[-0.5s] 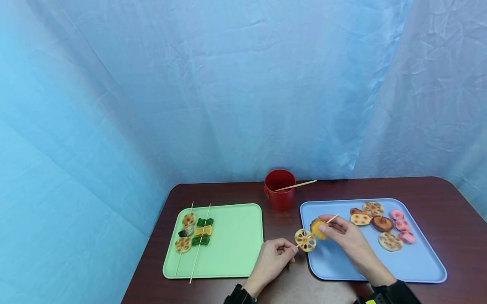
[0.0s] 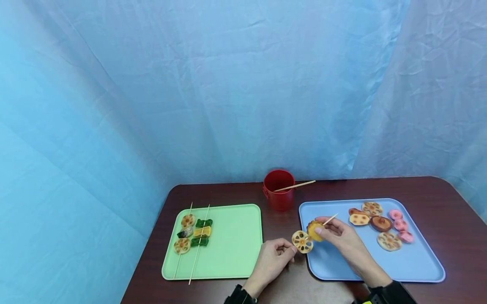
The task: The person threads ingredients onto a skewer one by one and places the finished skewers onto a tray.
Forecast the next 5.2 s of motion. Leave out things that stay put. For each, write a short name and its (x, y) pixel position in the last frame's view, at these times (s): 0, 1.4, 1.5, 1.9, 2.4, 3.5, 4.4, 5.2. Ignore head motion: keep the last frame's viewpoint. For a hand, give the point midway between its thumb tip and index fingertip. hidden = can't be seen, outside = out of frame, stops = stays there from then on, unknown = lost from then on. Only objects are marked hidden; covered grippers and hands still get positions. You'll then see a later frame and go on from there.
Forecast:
bamboo skewer: (313, 232) (301, 229) (301, 228) (301, 229) (300, 229) (300, 228) (302, 230) (306, 232)
round lotus root slice: (302, 241) (292, 237) (292, 237) (292, 237) (291, 237) (290, 237) (293, 239) (296, 240)
round yellow food piece: (316, 231) (306, 225) (305, 225) (305, 226) (305, 225) (304, 225) (306, 228) (310, 229)
small oval lotus root slice: (359, 220) (356, 220) (355, 220) (356, 220) (357, 226) (354, 219) (340, 206) (332, 206)
left hand: (297, 250) (288, 245) (288, 245) (288, 245) (288, 245) (287, 245) (289, 246) (292, 249)
right hand: (316, 222) (362, 214) (361, 214) (361, 218) (362, 225) (357, 219) (345, 206) (337, 206)

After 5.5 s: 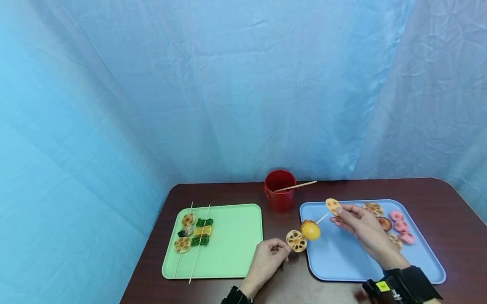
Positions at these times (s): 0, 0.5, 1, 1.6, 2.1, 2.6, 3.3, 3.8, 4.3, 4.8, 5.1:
round yellow food piece: (310, 230) (311, 230) (314, 228) (313, 229) (312, 229) (307, 224) stops
small oval lotus root slice: (333, 207) (332, 207) (327, 212) (323, 217) (321, 218) (316, 211) (312, 210) stops
right hand: (337, 206) (336, 207) (331, 210) (327, 216) (325, 217) (333, 207) (357, 206) (354, 210) stops

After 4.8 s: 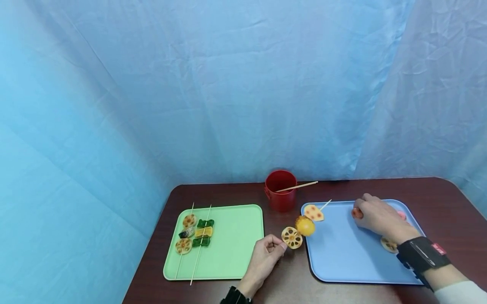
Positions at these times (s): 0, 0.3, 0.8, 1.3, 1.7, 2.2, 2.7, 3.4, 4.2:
orange-brown chicken wing: (357, 213) (358, 209) (356, 210) (352, 211) (345, 208) (342, 204) (340, 204) (332, 208) (329, 209)
right hand: (356, 214) (355, 212) (353, 208) (354, 202) (349, 202) (346, 198) (343, 198) (335, 204) (333, 206)

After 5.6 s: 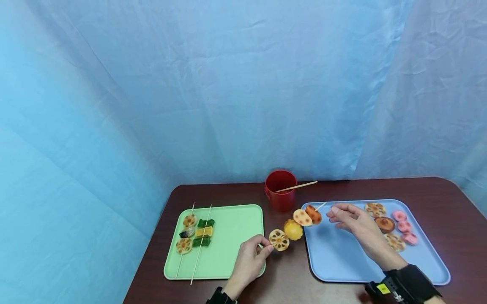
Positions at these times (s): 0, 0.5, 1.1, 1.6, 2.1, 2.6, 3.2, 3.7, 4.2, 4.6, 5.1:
bamboo skewer: (293, 230) (259, 231) (230, 233) (217, 237) stops
round lotus root slice: (279, 240) (251, 241) (224, 246) (214, 246) stops
round yellow food piece: (293, 230) (261, 227) (232, 229) (219, 231) stops
small oval lotus root slice: (303, 218) (267, 213) (236, 216) (220, 219) stops
orange-brown chicken wing: (314, 215) (276, 208) (242, 210) (225, 213) stops
left hand: (274, 247) (248, 249) (224, 255) (215, 255) (215, 254) (231, 232) (266, 214) (273, 213) (274, 215) (274, 214) (276, 208)
right hand: (333, 206) (351, 209) (351, 209) (349, 208) (347, 210) (346, 209) (339, 206) (319, 187) (310, 185) (323, 185) (346, 194)

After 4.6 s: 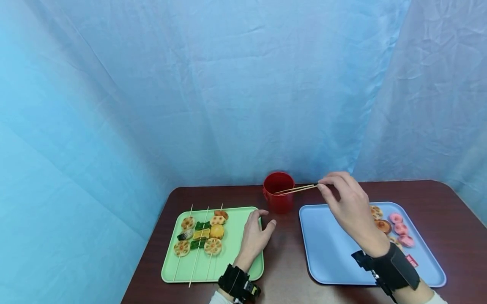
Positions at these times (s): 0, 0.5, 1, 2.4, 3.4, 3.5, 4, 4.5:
bamboo skewer: (295, 189) (303, 189) (290, 198) (264, 206) (280, 220) stops
left hand: (272, 216) (274, 209) (282, 205) (280, 215) (275, 230) (273, 231) (271, 231) (269, 231)
right hand: (320, 186) (343, 195) (335, 211) (327, 216) (376, 225) (377, 228) (382, 241) (384, 239)

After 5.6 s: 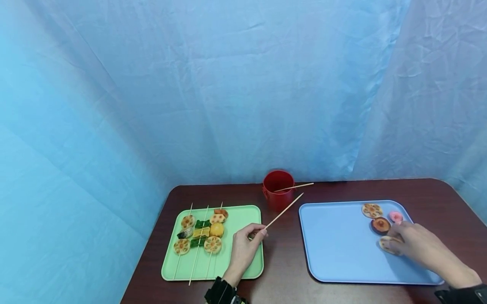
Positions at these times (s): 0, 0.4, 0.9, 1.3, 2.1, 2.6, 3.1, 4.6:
bamboo skewer: (276, 218) (275, 217) (280, 222) (287, 225) (296, 231) (297, 233) (297, 234) (305, 232)
round lotus root slice: (390, 245) (384, 233) (366, 221) (352, 217) (337, 215) (337, 214) (336, 214) (305, 231)
left hand: (267, 229) (267, 229) (272, 233) (276, 237) (281, 242) (281, 243) (280, 244) (294, 242)
right hand: (386, 243) (383, 233) (365, 216) (354, 210) (339, 208) (338, 207) (339, 207) (307, 224)

